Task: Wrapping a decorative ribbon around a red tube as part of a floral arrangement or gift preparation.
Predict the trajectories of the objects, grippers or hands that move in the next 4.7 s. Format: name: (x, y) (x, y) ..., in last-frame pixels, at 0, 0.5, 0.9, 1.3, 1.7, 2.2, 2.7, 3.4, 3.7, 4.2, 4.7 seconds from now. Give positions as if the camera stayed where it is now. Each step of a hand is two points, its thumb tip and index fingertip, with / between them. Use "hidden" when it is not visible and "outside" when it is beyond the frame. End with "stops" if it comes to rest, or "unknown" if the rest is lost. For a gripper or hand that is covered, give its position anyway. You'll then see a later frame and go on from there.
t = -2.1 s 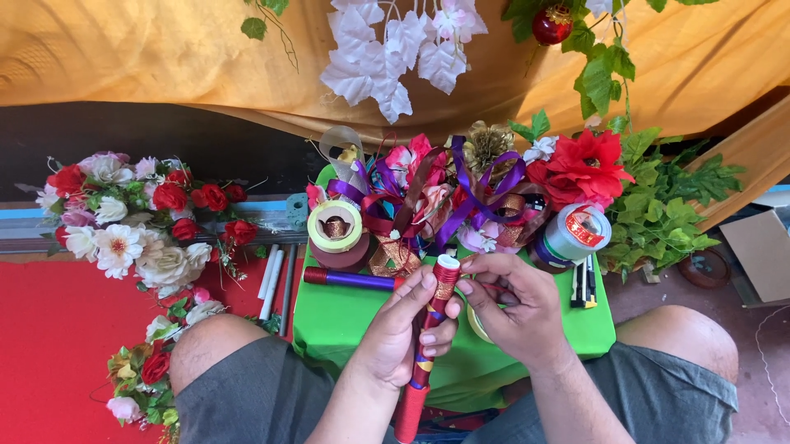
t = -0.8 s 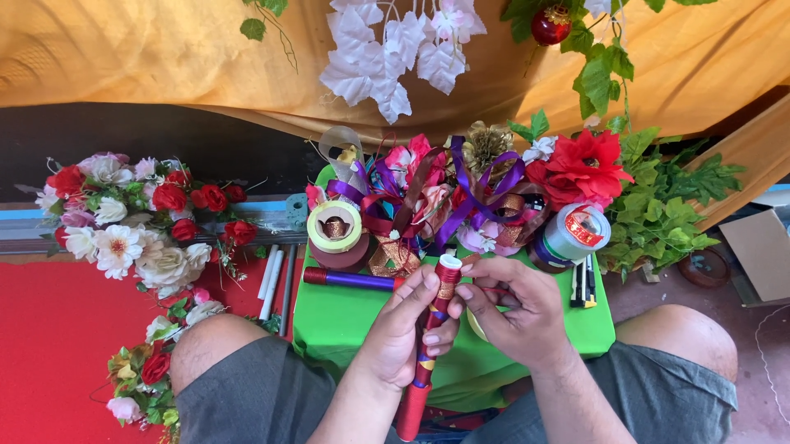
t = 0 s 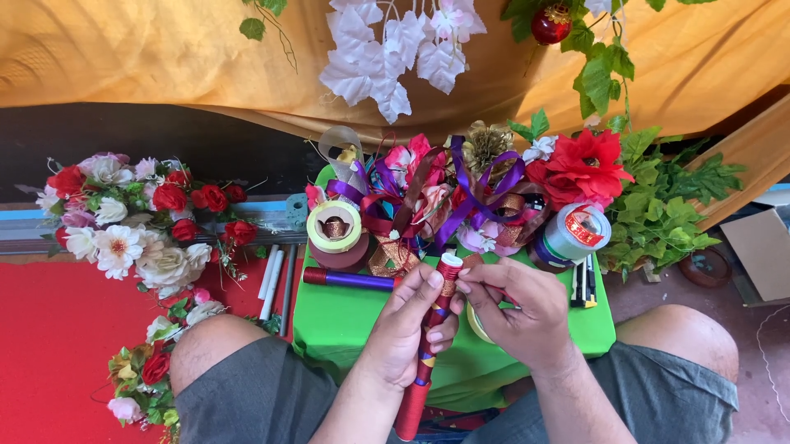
red tube with purple and gold ribbon: (427, 347) (427, 346) (428, 345) (428, 345) (428, 345) (433, 349) (432, 348) (433, 348) (417, 341) (415, 342) (427, 296)
left hand: (439, 278)/(439, 292) (436, 276)/(441, 290) (436, 274)/(439, 288) (436, 274)/(441, 288) (436, 275)/(438, 287) (433, 274)/(451, 278) (433, 275)/(450, 280) (433, 276)/(451, 280) (418, 276)/(428, 276) (437, 283)/(440, 289) (443, 281)/(441, 289)
right hand: (462, 280)/(467, 278) (461, 279)/(467, 277) (461, 275)/(463, 276) (463, 277)/(464, 274) (463, 278)/(465, 276) (462, 280)/(465, 273) (460, 283)/(463, 276) (462, 284)/(467, 275) (485, 272)/(480, 258) (455, 290)/(457, 279) (461, 300)/(459, 297)

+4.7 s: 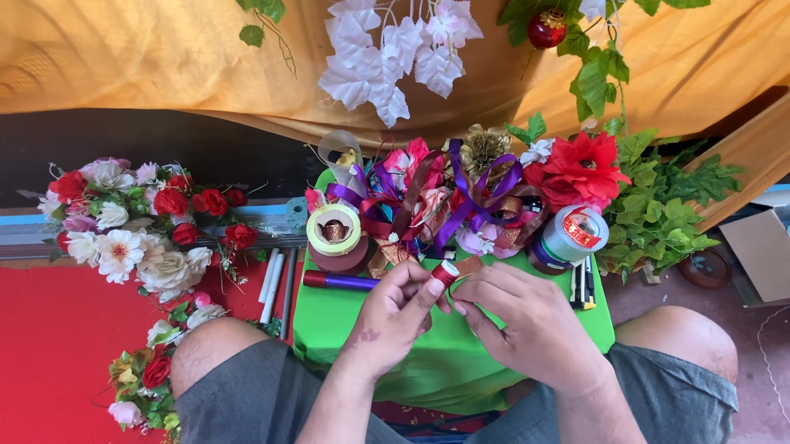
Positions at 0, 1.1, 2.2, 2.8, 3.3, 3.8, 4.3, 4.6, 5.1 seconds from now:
red tube with purple and gold ribbon: (426, 298) (369, 341) (365, 196) (404, 181) (411, 173) (413, 184) (410, 186) (415, 187) (427, 180)
left hand: (441, 284)/(440, 292) (446, 332)/(433, 321) (457, 291)/(436, 264) (433, 286)/(432, 259) (432, 287)/(431, 255) (426, 287)/(433, 253) (427, 289)/(433, 258) (429, 290)/(437, 257) (424, 288)/(425, 256)
right hand: (459, 303)/(457, 300) (451, 304)/(450, 301) (464, 272)/(467, 271) (447, 281)/(445, 275) (441, 283)/(443, 278) (445, 285)/(446, 279) (444, 293)/(442, 283) (440, 298)/(444, 289) (437, 291)/(444, 285)

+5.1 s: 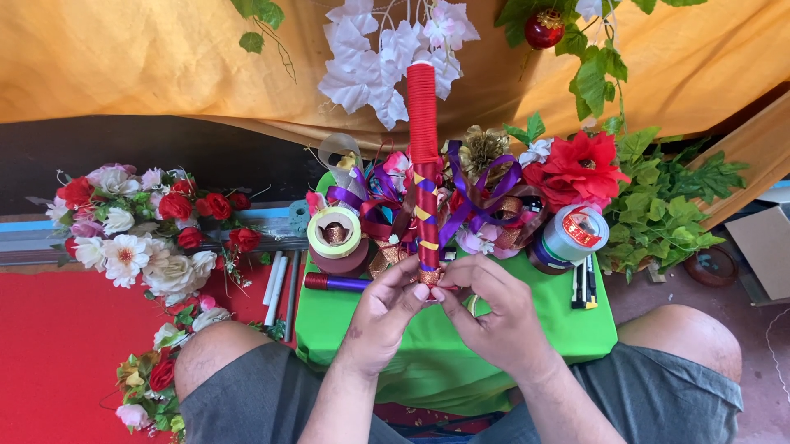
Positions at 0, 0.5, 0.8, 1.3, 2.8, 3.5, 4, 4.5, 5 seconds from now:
red tube with purple and gold ribbon: (426, 181) (413, 192) (431, 195) (437, 201) (429, 192) (440, 200) (451, 201) (437, 199) (436, 200)
right hand: (437, 291)/(442, 286) (443, 303)/(437, 286) (450, 296)/(448, 288) (450, 293)/(452, 293) (448, 293)/(447, 285) (453, 298)/(453, 293) (452, 305)/(453, 297) (452, 292)/(446, 288) (443, 296)/(447, 291)

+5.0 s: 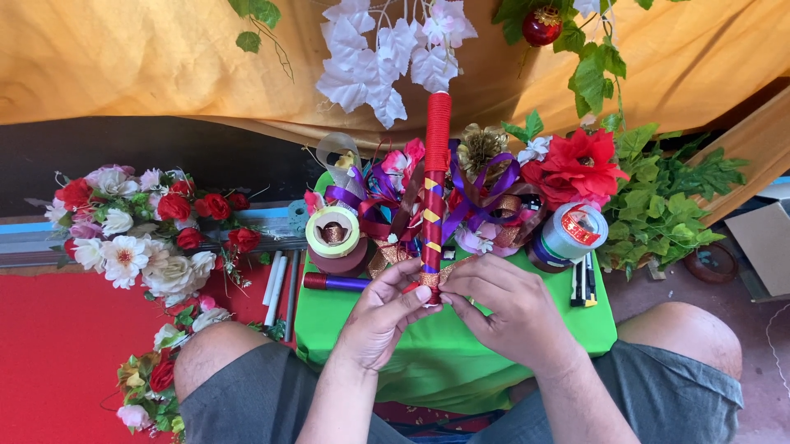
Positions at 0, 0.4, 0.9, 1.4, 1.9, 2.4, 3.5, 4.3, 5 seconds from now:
red tube with purple and gold ribbon: (434, 199) (431, 198) (428, 190) (418, 187) (413, 184) (390, 188) (329, 232) (318, 243) (310, 245)
thin red cord: hidden hidden hidden hidden hidden hidden (442, 300) (475, 295) (532, 292)
left hand: (425, 293)/(425, 264) (429, 293)/(425, 261) (429, 292)/(425, 257) (431, 296)/(417, 253) (433, 294)/(417, 253) (421, 286)/(413, 249) (409, 268)/(398, 247) (401, 265)/(388, 239) (398, 265)/(380, 236)
right hand: (442, 295)/(446, 290) (450, 289)/(448, 287) (445, 286)/(443, 284) (445, 291)/(450, 287) (456, 292)/(451, 281) (436, 303)/(436, 286) (423, 300)/(431, 298) (480, 295)/(492, 300) (551, 262)/(556, 262)

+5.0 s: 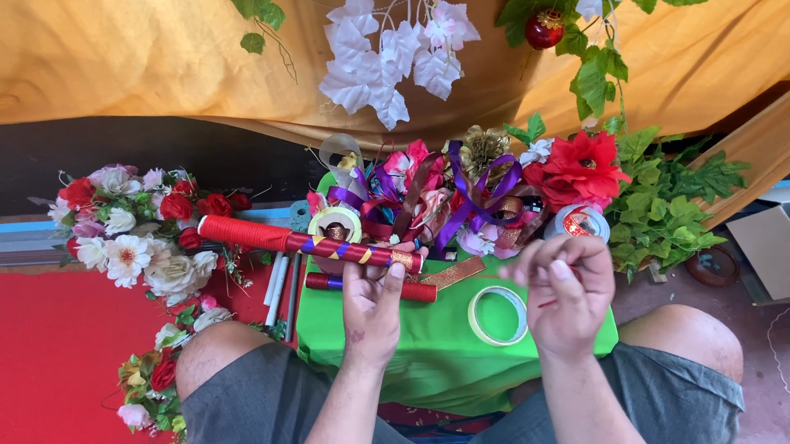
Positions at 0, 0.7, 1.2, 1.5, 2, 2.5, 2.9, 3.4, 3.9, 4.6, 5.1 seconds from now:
red tube with purple and gold ribbon: (312, 245) (309, 242) (346, 238) (341, 236) (313, 238) (309, 241) (315, 240) (325, 242) (332, 236) (331, 243) (349, 267)
thin red cord: (533, 294) (570, 283) (466, 295) (462, 305) (493, 300) (574, 301) (550, 321) (451, 288) (454, 309) stops
left hand: (400, 266)/(382, 237) (395, 264)/(382, 234) (418, 281)/(412, 252) (418, 279)/(411, 254) (387, 265)/(381, 242) (392, 264)/(383, 241) (397, 268)/(389, 241) (418, 277)/(408, 249) (423, 277)/(409, 252) (423, 277)/(411, 253) (436, 287)/(426, 253)
right hand: (552, 264)/(558, 264) (662, 277)/(666, 281) (432, 298)/(433, 275) (462, 279)/(462, 280) (502, 273)/(498, 278) (636, 293)/(621, 295) (569, 281)/(554, 266) (431, 304)/(442, 278) (452, 282)/(447, 279) (445, 283)/(446, 269) (454, 279)/(461, 267)

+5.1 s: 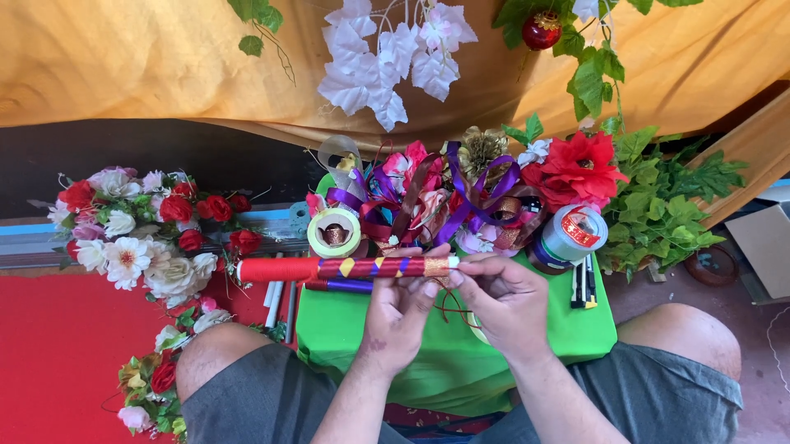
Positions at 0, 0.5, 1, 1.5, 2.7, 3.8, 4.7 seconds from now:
red tube with purple and gold ribbon: (348, 268) (380, 266) (381, 280) (369, 298) (372, 298) (367, 296) (356, 297)
thin red cord: (453, 308) (463, 304) (462, 308) (470, 318) stops
left hand: (435, 287)/(424, 253) (471, 353)/(473, 350) (439, 276)/(443, 253) (450, 291)/(430, 271) (442, 288)/(437, 273) (448, 293)/(438, 268) (445, 299)/(434, 288)
right hand: (453, 279)/(460, 267) (472, 267)/(481, 256) (465, 267)/(473, 260) (456, 286)/(460, 284) (456, 288)/(460, 282) (457, 290)/(461, 285) (460, 289)/(451, 285)

